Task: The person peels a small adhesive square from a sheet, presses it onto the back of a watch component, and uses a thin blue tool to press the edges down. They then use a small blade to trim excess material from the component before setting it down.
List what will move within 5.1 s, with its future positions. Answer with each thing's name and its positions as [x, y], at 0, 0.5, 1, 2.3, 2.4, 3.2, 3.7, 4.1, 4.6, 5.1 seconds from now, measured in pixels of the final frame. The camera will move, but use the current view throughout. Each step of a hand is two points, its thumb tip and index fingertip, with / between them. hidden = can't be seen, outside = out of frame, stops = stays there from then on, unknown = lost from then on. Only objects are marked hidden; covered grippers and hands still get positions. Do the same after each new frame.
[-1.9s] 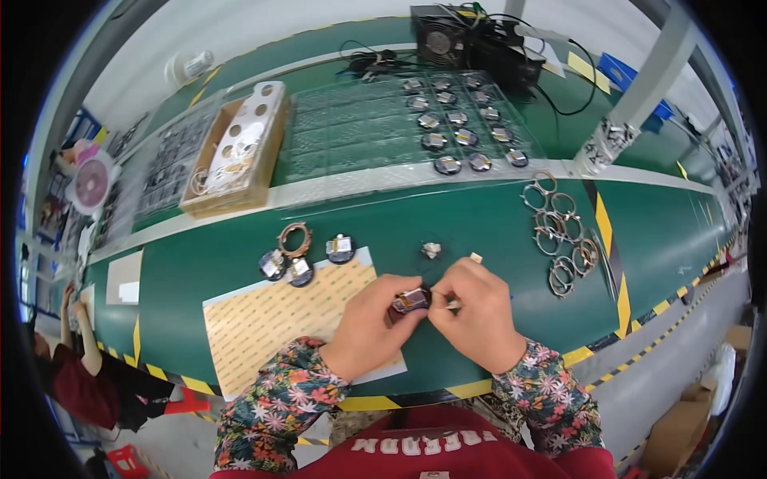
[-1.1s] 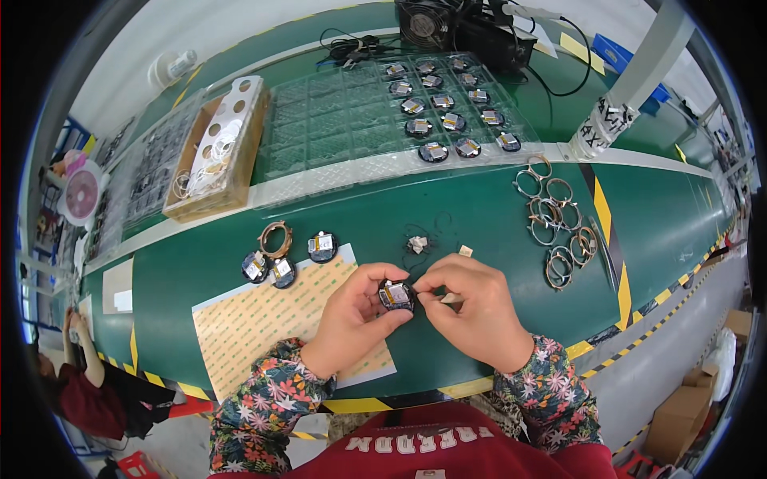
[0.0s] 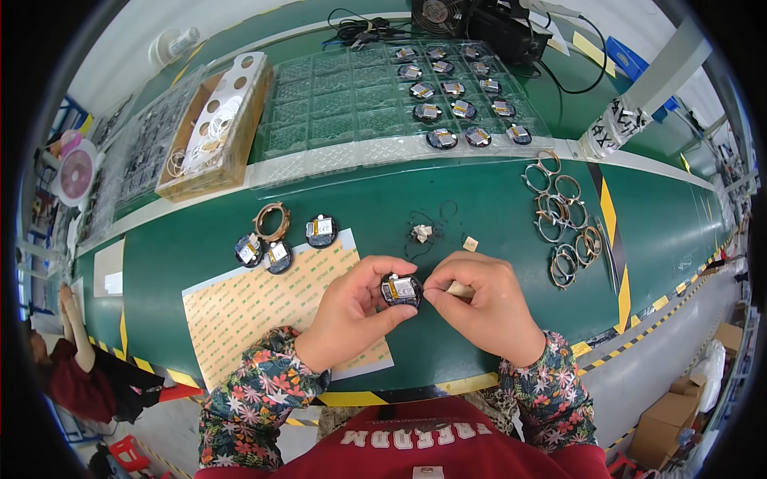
round black watch component: [401, 290] [399, 289] [389, 281] [405, 308] [404, 308] [406, 307] [408, 310] stops
small blade: [457, 289] [454, 287] [440, 270] hidden hidden hidden hidden hidden hidden hidden
left hand: [416, 318]/[415, 266] [415, 317]/[414, 266] [408, 306]/[400, 256] [405, 328]/[422, 291] [403, 329]/[420, 290] [406, 329]/[421, 291] [409, 329]/[423, 293] [409, 330]/[421, 294] [405, 333]/[421, 292] [406, 337]/[422, 296]
right hand: [435, 294]/[436, 287] [433, 289]/[435, 287] [419, 280]/[422, 284] [446, 315]/[447, 311] stops

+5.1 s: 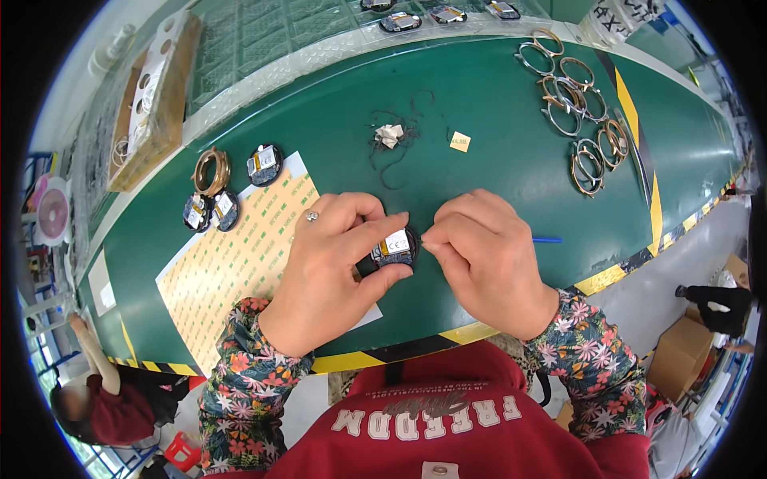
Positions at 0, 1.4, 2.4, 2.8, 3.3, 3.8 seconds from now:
right hand: [444, 240]/[444, 239] [437, 254]/[437, 247] [437, 257]/[435, 250] [438, 259]/[435, 252] [439, 258]/[436, 251] [440, 253]/[437, 248]

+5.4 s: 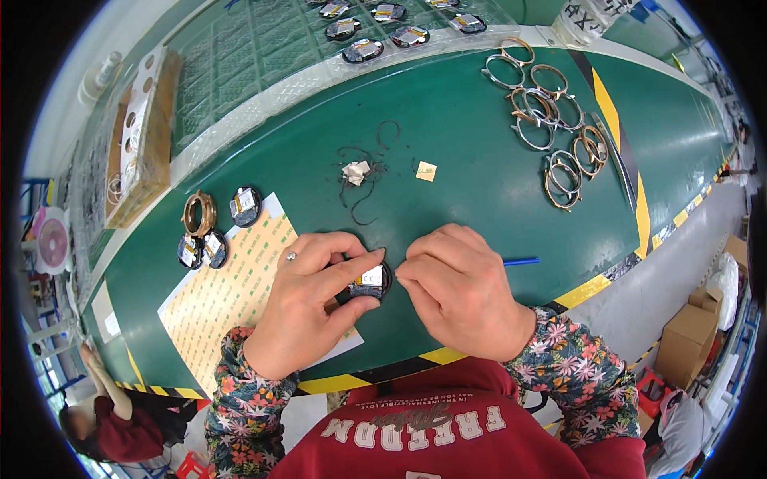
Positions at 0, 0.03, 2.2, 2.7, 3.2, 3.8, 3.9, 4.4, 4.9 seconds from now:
round black watch component: [368, 279] [368, 279] [370, 280] [369, 280] [369, 280] [367, 279] [367, 280] [344, 269] [344, 273]
left hand: [368, 309]/[384, 258] [367, 310]/[384, 258] [370, 309]/[384, 258] [369, 310]/[384, 258] [369, 310]/[384, 258] [367, 309]/[380, 259] [367, 307]/[378, 261] [367, 296]/[351, 239] [367, 283]/[353, 251]
right hand: [416, 281]/[413, 276] [416, 281]/[413, 276] [417, 281]/[412, 277] [417, 283]/[412, 279] [417, 283]/[412, 278] [414, 284]/[412, 278] [415, 279]/[413, 273] [401, 271]/[389, 252] [389, 261]/[382, 252]

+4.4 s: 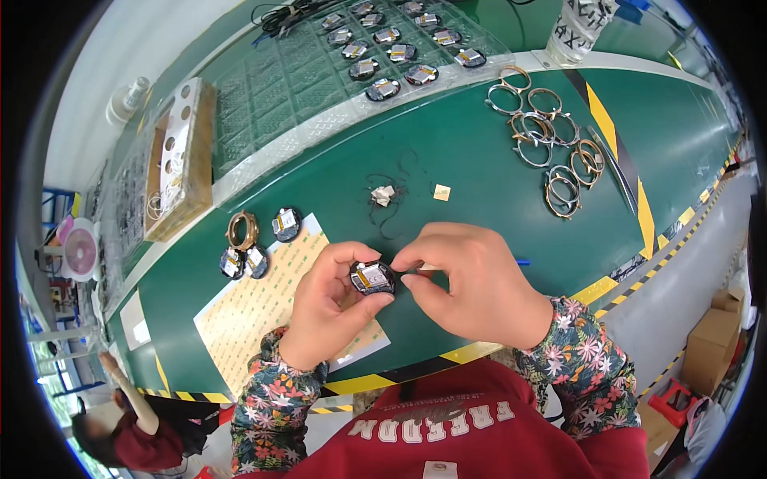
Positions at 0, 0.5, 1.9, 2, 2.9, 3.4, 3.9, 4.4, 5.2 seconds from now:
round black watch component: [373, 278] [373, 280] [356, 270] [355, 269] [347, 260] [356, 261] [363, 263] [392, 285] [393, 286]
small blade: [417, 271] [424, 262] [397, 274] [398, 273] [410, 268] [424, 251] [424, 246] hidden hidden
left hand: [393, 302]/[379, 252] [393, 290]/[381, 260] [378, 277]/[353, 249] [378, 276]/[352, 248] [373, 268]/[340, 235] [382, 279]/[353, 235] [387, 287]/[367, 239] [399, 311]/[407, 267] [396, 312]/[406, 269]
right hand: [422, 278]/[412, 262] [412, 269]/[405, 262] [390, 249]/[387, 251] [391, 250]/[386, 251] [393, 244]/[385, 244] [409, 231]/[405, 229] [408, 241]/[400, 230] [442, 274]/[440, 264] [441, 288]/[430, 278]

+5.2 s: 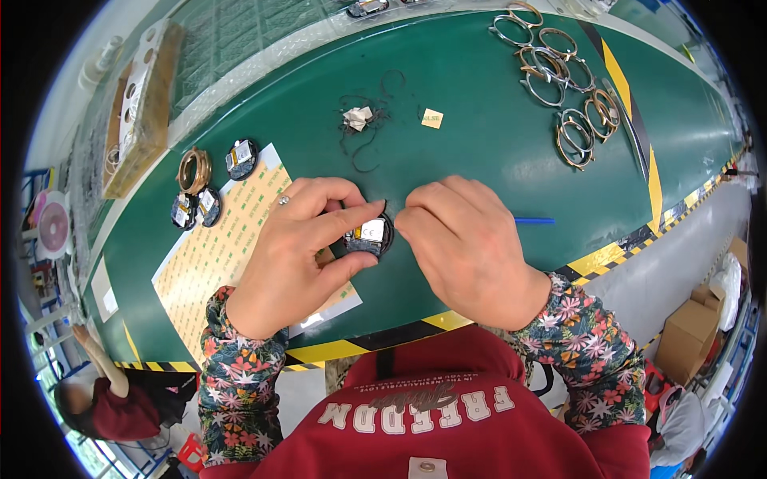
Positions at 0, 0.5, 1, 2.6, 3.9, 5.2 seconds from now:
right hand: [426, 238]/[414, 225] [429, 242]/[416, 232] [428, 242]/[417, 235] [432, 247]/[419, 236] [435, 249]/[420, 238] [435, 253]/[420, 239]

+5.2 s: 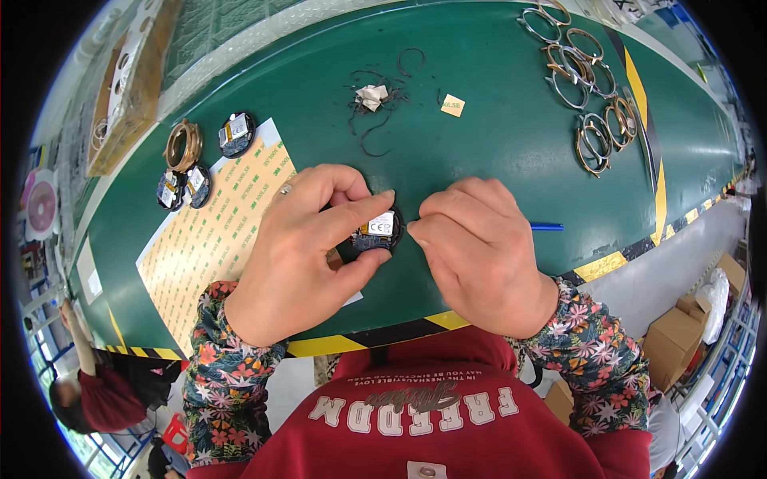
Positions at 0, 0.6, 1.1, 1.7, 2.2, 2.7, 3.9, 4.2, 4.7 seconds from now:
round black watch component: [375, 230] [377, 233] [372, 227] [332, 207] [340, 213] [340, 217] [346, 209] [346, 210] [344, 200]
small blade: hidden hidden hidden [393, 190] [410, 190] [416, 183] [388, 203] [380, 215] [395, 204]
left hand: [368, 257]/[392, 200] [372, 259]/[396, 203] [367, 255]/[383, 201] [355, 214]/[359, 194] [365, 219]/[359, 204] [363, 222]/[362, 215] [364, 223]/[362, 195] [363, 220]/[362, 194] [368, 209]/[363, 194]
right hand: [440, 246]/[428, 232] [441, 249]/[427, 232] [439, 240]/[424, 227] [395, 199]/[383, 182] [395, 196]/[382, 182] [390, 195]/[381, 185] [385, 201]/[391, 195] [391, 193]/[395, 196] [396, 184]/[396, 181]

